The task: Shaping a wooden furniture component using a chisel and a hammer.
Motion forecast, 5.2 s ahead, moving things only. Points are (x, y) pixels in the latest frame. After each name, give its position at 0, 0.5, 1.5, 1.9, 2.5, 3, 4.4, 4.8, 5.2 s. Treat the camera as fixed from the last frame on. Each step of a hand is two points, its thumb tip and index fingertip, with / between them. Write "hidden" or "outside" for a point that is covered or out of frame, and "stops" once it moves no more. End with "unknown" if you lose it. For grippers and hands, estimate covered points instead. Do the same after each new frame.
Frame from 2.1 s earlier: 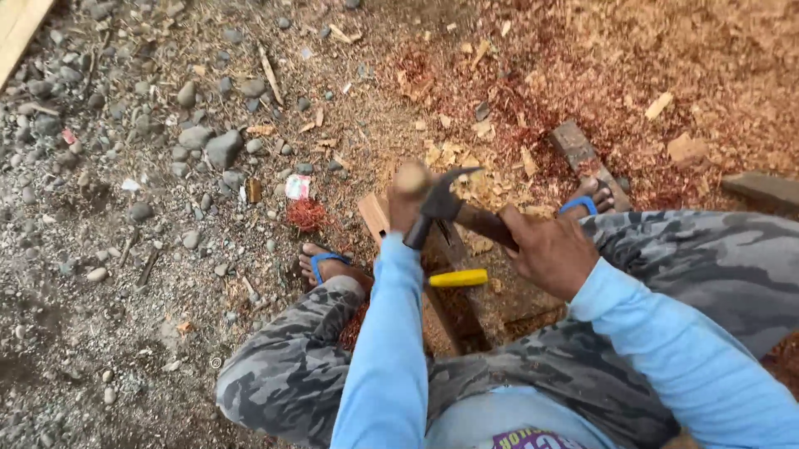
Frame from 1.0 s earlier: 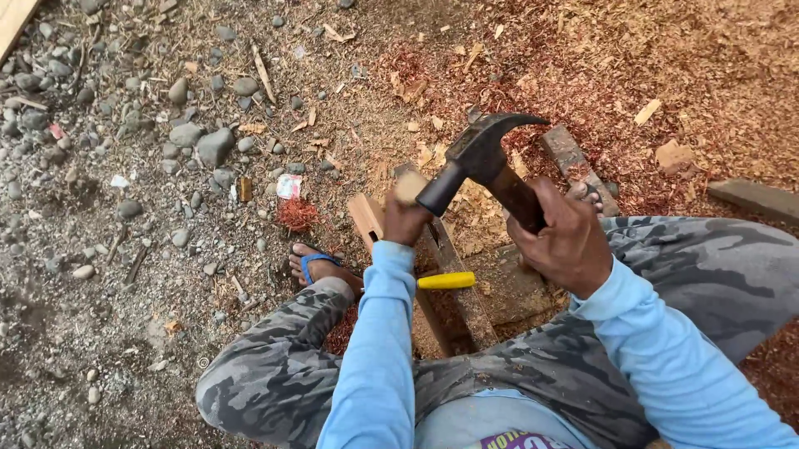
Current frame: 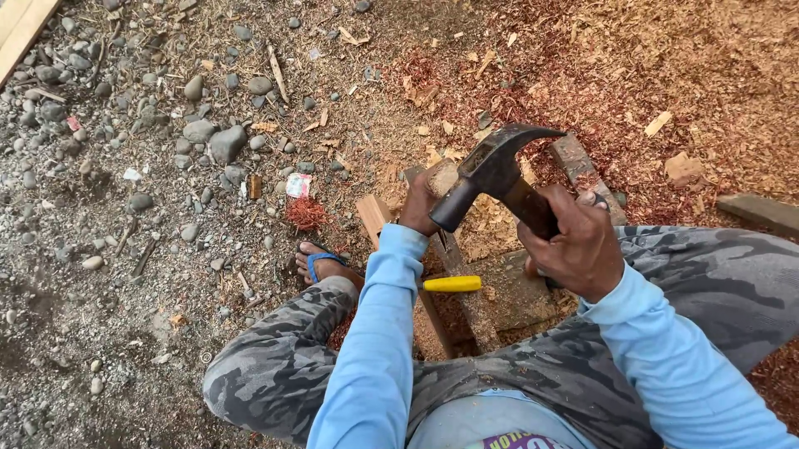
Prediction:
claw hammer with dark wooden handle: (517, 193) (515, 195) (479, 198) (495, 216) (520, 207) (511, 214) (468, 206) (508, 242) (498, 245)
wooden-handled chisel: (442, 183) (441, 184) (438, 189) (437, 190) (448, 196) (455, 190) hidden (435, 199) (430, 202)
left hand: (468, 187)/(467, 175) (465, 188)/(465, 174) (472, 198)/(471, 180) (439, 176)/(454, 168) (467, 197)/(468, 170) (479, 202)/(477, 173) (459, 205)/(457, 189) (462, 202)/(454, 193) (450, 205)/(450, 188)
right hand: (521, 221)/(534, 198) (516, 224)/(524, 199) (510, 228)/(522, 212) (509, 237)/(513, 203) (514, 227)/(528, 199) (516, 234)/(521, 208) (512, 244)/(512, 217) (509, 248)/(515, 214) (497, 254)/(507, 220)

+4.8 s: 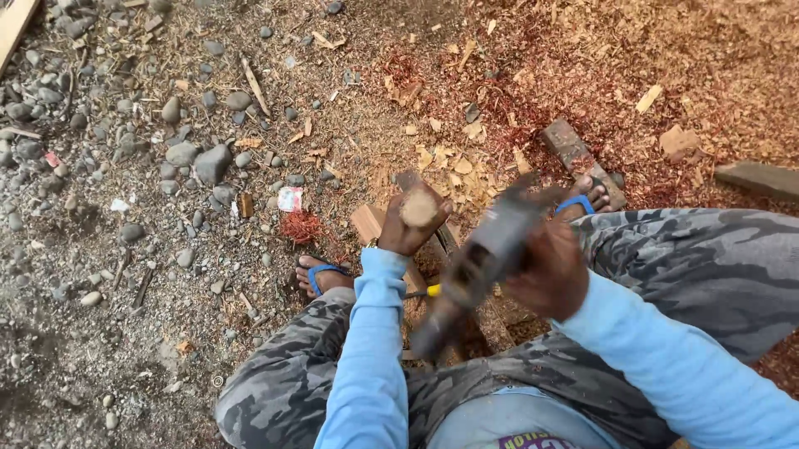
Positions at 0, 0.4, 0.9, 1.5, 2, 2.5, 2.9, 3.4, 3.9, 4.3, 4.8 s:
claw hammer with dark wooden handle: (494, 256) (485, 262) (521, 279) (454, 228) (455, 225) (471, 198) (474, 205) (474, 206) (468, 208) (455, 222) (443, 240)
wooden-handled chisel: (419, 210) (414, 212) (423, 212) hidden hidden (453, 294) (406, 167) (417, 191) hidden hidden hidden
left hand: (447, 209)/(439, 201) (437, 213)/(434, 194) (445, 208)/(430, 192) (440, 210)/(439, 200) (432, 214)/(423, 199) (473, 281)/(464, 272) (436, 168)/(432, 160) (431, 188)/(434, 172) (464, 210)/(458, 186) (454, 210)/(451, 199) (438, 225)/(436, 221)
right hand: (497, 261)/(498, 228) (485, 270)/(490, 236) (471, 289)/(487, 245) (493, 258)/(495, 233) (502, 260)/(497, 233) (491, 232)/(498, 212) (490, 239)/(498, 215) (496, 238)/(502, 212) (496, 236)/(500, 212) (495, 252)/(499, 226) (494, 271)/(492, 246)

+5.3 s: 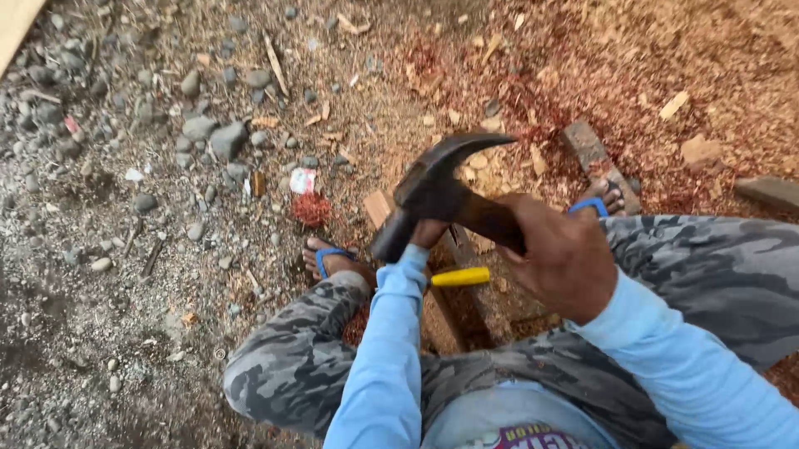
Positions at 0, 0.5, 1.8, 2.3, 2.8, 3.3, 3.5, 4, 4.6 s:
claw hammer with dark wooden handle: (467, 207) (486, 200) (587, 191) (598, 196) (600, 194) (608, 187) (606, 185) (593, 182) (605, 189)
wooden-handled chisel: hidden hidden (433, 217) (433, 217) (433, 217) (433, 217) (433, 217) (425, 209) (452, 257)
yellow-handled chisel: (444, 278) (444, 278) (444, 278) (444, 278) (444, 278) (453, 289) (465, 293) (454, 315) (454, 315)
left hand: (460, 204)/(458, 189) (464, 206)/(459, 197) (530, 399)/(529, 369) unknown
right hand: (503, 248)/(504, 218) (513, 233)/(519, 210) (563, 213)/(561, 202) (574, 219)/(571, 208) (576, 218)/(573, 209) (584, 204)/(571, 191) (582, 206)/(567, 188) (567, 201)/(559, 183) (576, 211)/(566, 191)

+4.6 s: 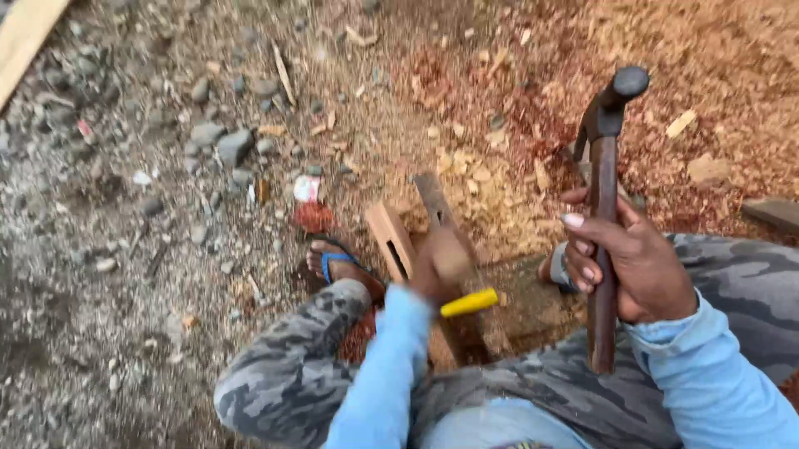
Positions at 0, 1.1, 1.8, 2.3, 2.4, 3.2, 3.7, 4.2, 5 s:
claw hammer with dark wooden handle: (603, 197) (498, 206) (469, 235) (476, 229) (494, 236) (475, 203) (495, 206) (502, 214) (494, 224)
wooden-handled chisel: (451, 262) (440, 203) (438, 210) (437, 215) (436, 216) (422, 179) (478, 328) (485, 230) (467, 237)
left hand: (477, 260)/(471, 248) (432, 185)/(453, 185) (462, 218)/(464, 207) (469, 223)/(462, 196) (465, 221)/(459, 201) (425, 186)/(438, 182) (494, 305)/(487, 305) (506, 256)/(508, 242) (483, 232)/(475, 217)
right hand: (573, 218)/(564, 198) (519, 249)/(518, 193) (506, 276)/(486, 218) (500, 267)/(489, 207) (499, 262)/(502, 207) (506, 255)/(488, 198) (509, 241)/(515, 202) (509, 244)/(521, 221) (497, 257)/(512, 228)

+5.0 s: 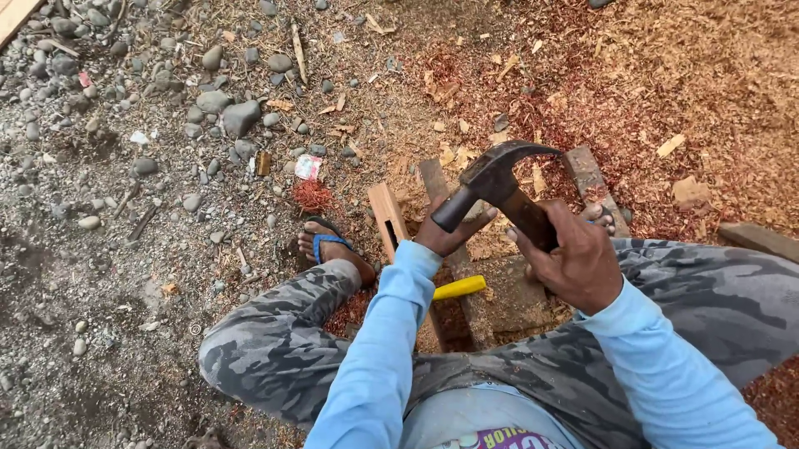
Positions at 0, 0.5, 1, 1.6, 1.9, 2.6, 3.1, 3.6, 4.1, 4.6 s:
claw hammer with dark wooden handle: (514, 203) (512, 229) (487, 252) (490, 249) (490, 247) (516, 209) (541, 217) (550, 219) (558, 225) (556, 215)
wooden-handled chisel: (475, 220) (462, 224) hidden hidden hidden (424, 148) (507, 315) (425, 333) (457, 331) (457, 331)
yellow-handled chisel: (446, 292) (446, 292) (446, 292) (446, 292) (446, 292) (446, 292) (446, 292) (446, 292) (446, 243) (430, 210)
left hand: (494, 216)/(487, 202) (475, 216)/(485, 205) (487, 246)/(481, 230) (468, 238)/(475, 229) (483, 242)/(481, 226) (452, 144)/(443, 149) (510, 310)/(513, 288) (500, 324)/(498, 305) (461, 250)/(452, 238) (461, 201)/(451, 213)
right hand: (513, 235)/(532, 209) (528, 263)/(539, 238) (516, 294)/(533, 263) (526, 284)/(532, 257) (526, 277)/(530, 256) (531, 243)/(536, 214) (540, 241)/(556, 213) (536, 238)/(555, 214) (539, 245)/(557, 222) (534, 232)/(551, 212)

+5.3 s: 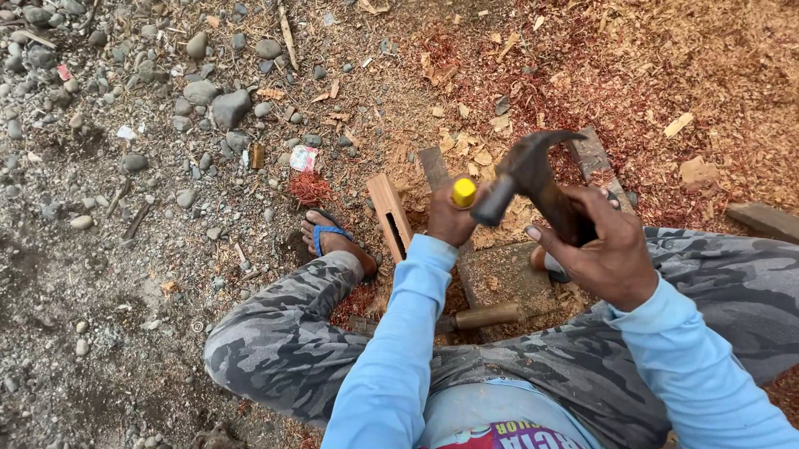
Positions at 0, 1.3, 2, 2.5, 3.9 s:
claw hammer with dark wooden handle: (546, 193) (502, 187) (481, 200) (474, 205) (464, 180)
yellow-handled chisel: (462, 197) (456, 198) (454, 210) hidden (438, 204)
left hand: (489, 185)/(479, 191) (491, 193)/(485, 185) (488, 205)/(480, 192) (479, 189)/(475, 176) (452, 189)/(447, 198)
right hand: (536, 232)/(547, 200) (528, 239)/(519, 179) (492, 240)/(503, 200) (492, 244)/(505, 222) (491, 238)/(493, 207)

